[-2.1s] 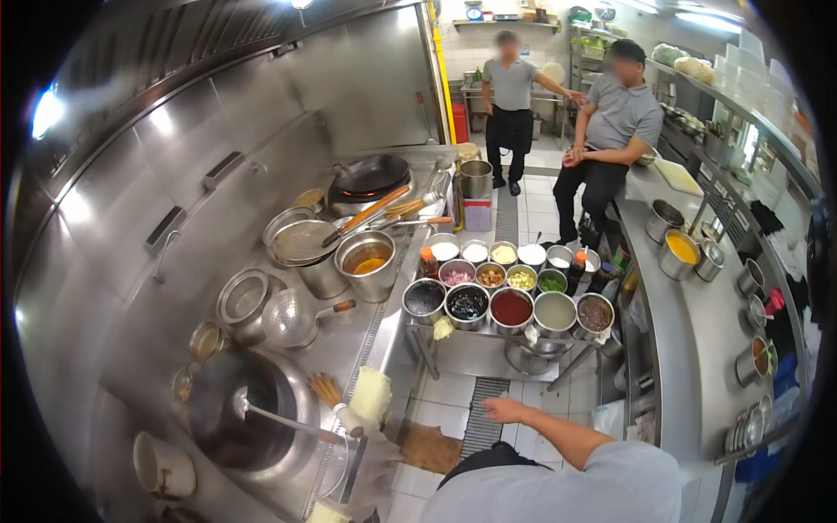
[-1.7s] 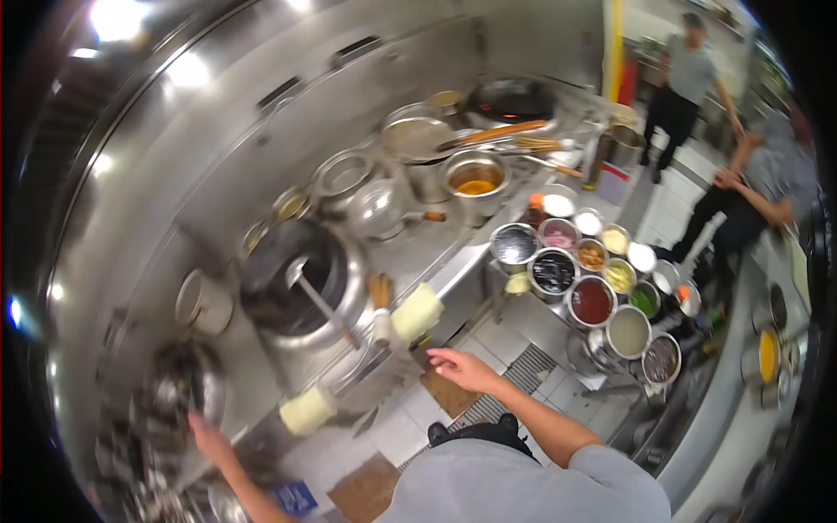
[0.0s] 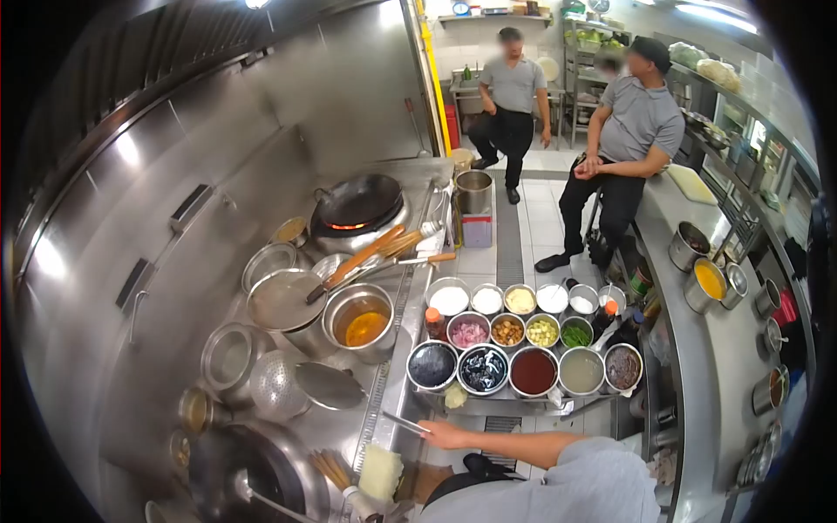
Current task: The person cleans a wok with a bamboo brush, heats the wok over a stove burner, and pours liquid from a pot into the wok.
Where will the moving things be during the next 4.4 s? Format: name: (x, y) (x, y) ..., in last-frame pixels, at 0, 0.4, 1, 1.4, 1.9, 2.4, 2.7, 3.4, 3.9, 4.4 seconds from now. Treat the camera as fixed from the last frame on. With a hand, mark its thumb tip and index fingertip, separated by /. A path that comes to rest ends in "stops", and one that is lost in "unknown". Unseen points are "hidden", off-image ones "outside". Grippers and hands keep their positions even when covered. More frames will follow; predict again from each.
fine-mesh skimmer with metal handle: hidden hidden (324, 435) (287, 434) (215, 357) (219, 357) (217, 355) (221, 357) (221, 357) (260, 382)

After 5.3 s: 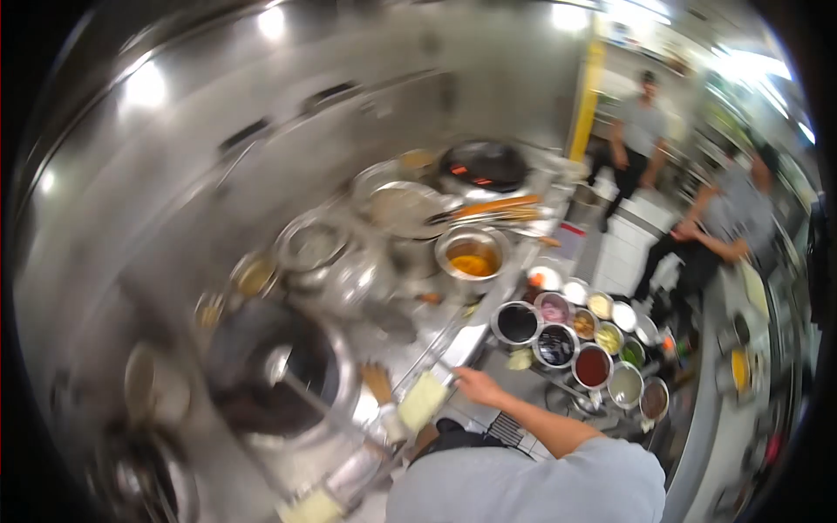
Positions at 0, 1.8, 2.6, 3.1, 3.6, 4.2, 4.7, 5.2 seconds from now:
fine-mesh skimmer with metal handle: hidden hidden (314, 214) (315, 234) (314, 232) (317, 236) (324, 243) (363, 297)

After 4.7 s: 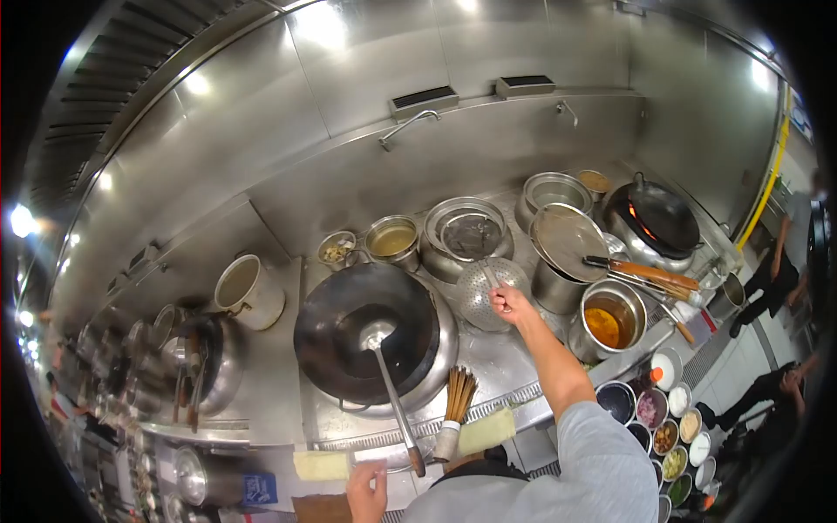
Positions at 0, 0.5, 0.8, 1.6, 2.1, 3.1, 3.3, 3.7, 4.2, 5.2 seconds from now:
fine-mesh skimmer with metal handle: (473, 242) (488, 320) (482, 354) (483, 210) (469, 225) (470, 228) (471, 230) (472, 256) (485, 337) (524, 391)
left hand: (382, 470)/(383, 461) (375, 432)/(367, 410) (375, 432)/(368, 411) (366, 455)/(359, 439) (382, 479)/(375, 468) (391, 457)/(388, 446) (388, 454)/(386, 444) (383, 456)/(384, 446) (391, 483)/(396, 475) outside
right hand: (494, 288)/(495, 279) (525, 389)/(529, 376) (530, 422)/(533, 403) (515, 290)/(518, 273) (494, 251)/(491, 244) (487, 262)/(487, 261) (488, 273)/(488, 266) (494, 305)/(492, 300) (513, 425)/(522, 407) (542, 459)/(550, 440)

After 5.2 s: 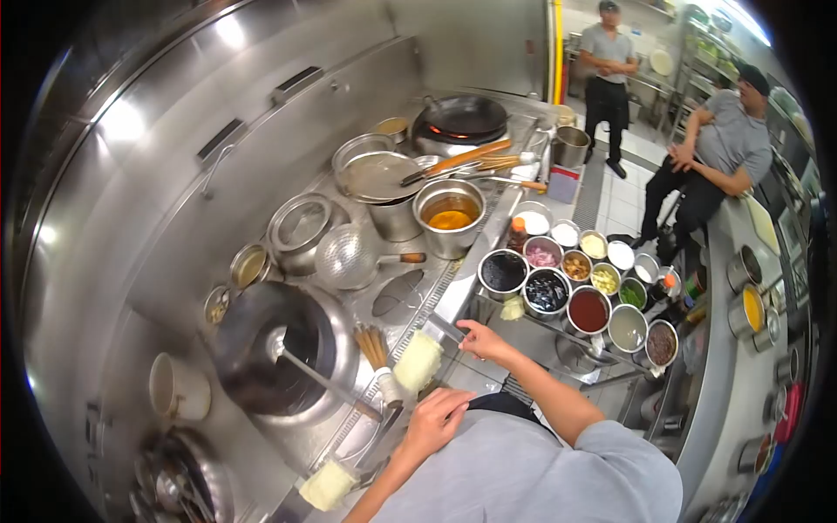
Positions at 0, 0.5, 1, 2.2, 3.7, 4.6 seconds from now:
fine-mesh skimmer with metal handle: (402, 298) (375, 304) (383, 309) (396, 293) (410, 297) (351, 280)
left hand: (465, 403)/(471, 392) (443, 422)/(445, 410) (434, 437)/(441, 427) (453, 409)/(458, 400) (322, 389)/(296, 375) (347, 424)/(333, 411)
right hand: (463, 341)/(457, 323) (425, 344)/(422, 336) (433, 355)/(433, 338) (466, 340)/(455, 326) (476, 336)/(463, 324) (438, 335)/(427, 317)

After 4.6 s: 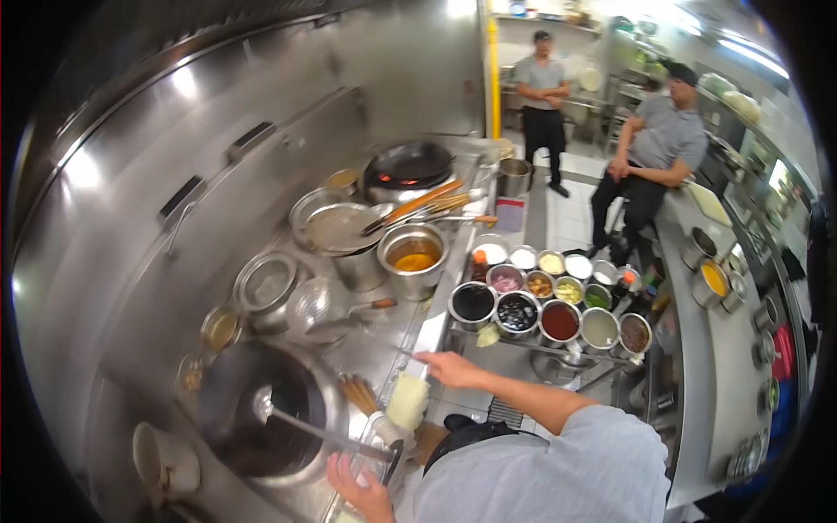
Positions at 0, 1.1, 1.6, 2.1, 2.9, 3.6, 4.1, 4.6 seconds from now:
fine-mesh skimmer with metal handle: (337, 328) (266, 274) (264, 275) (267, 274) (292, 301) (335, 346) (272, 272) (264, 274)
left hand: (363, 466)/(347, 456) (366, 455)/(357, 451) (370, 457)/(359, 451) (373, 446)/(365, 441) (402, 470)/(398, 464) (422, 491)/(419, 486) (408, 471)/(406, 469) (384, 445)/(381, 443)
right hand: (429, 367)/(416, 352) (292, 268)/(293, 271) (284, 284)/(283, 285) (293, 292)/(291, 291) (343, 322)/(337, 315) (418, 369)/(408, 360) (354, 309)/(347, 297) (294, 274)/(292, 271)

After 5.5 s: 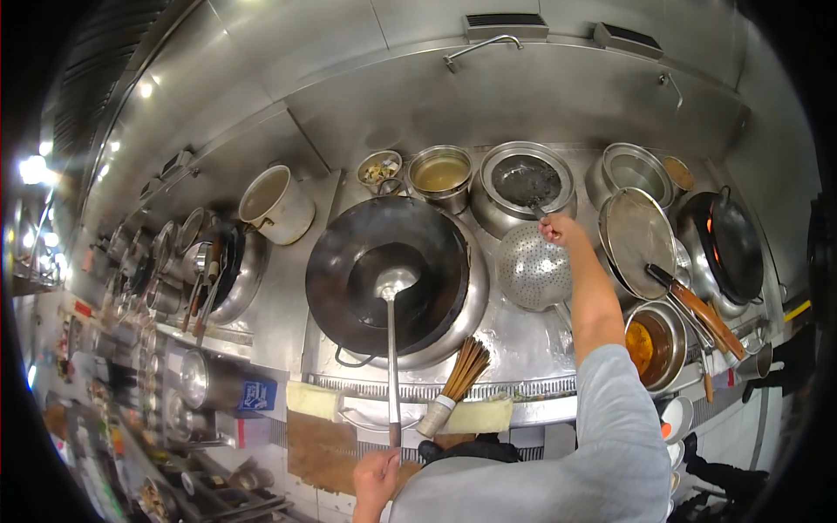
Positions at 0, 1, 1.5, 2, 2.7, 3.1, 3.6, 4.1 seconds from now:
fine-mesh skimmer with metal handle: (527, 184) (516, 282) (499, 334) (524, 337) (536, 244) (547, 177) (537, 183) (529, 186)
right hand: (542, 218)/(541, 220) (536, 282)/(532, 280) (519, 423)/(529, 402) (530, 443)/(540, 425) (543, 382)/(555, 364) (562, 227)/(564, 217) (564, 210)/(562, 216) (541, 216)/(542, 218)

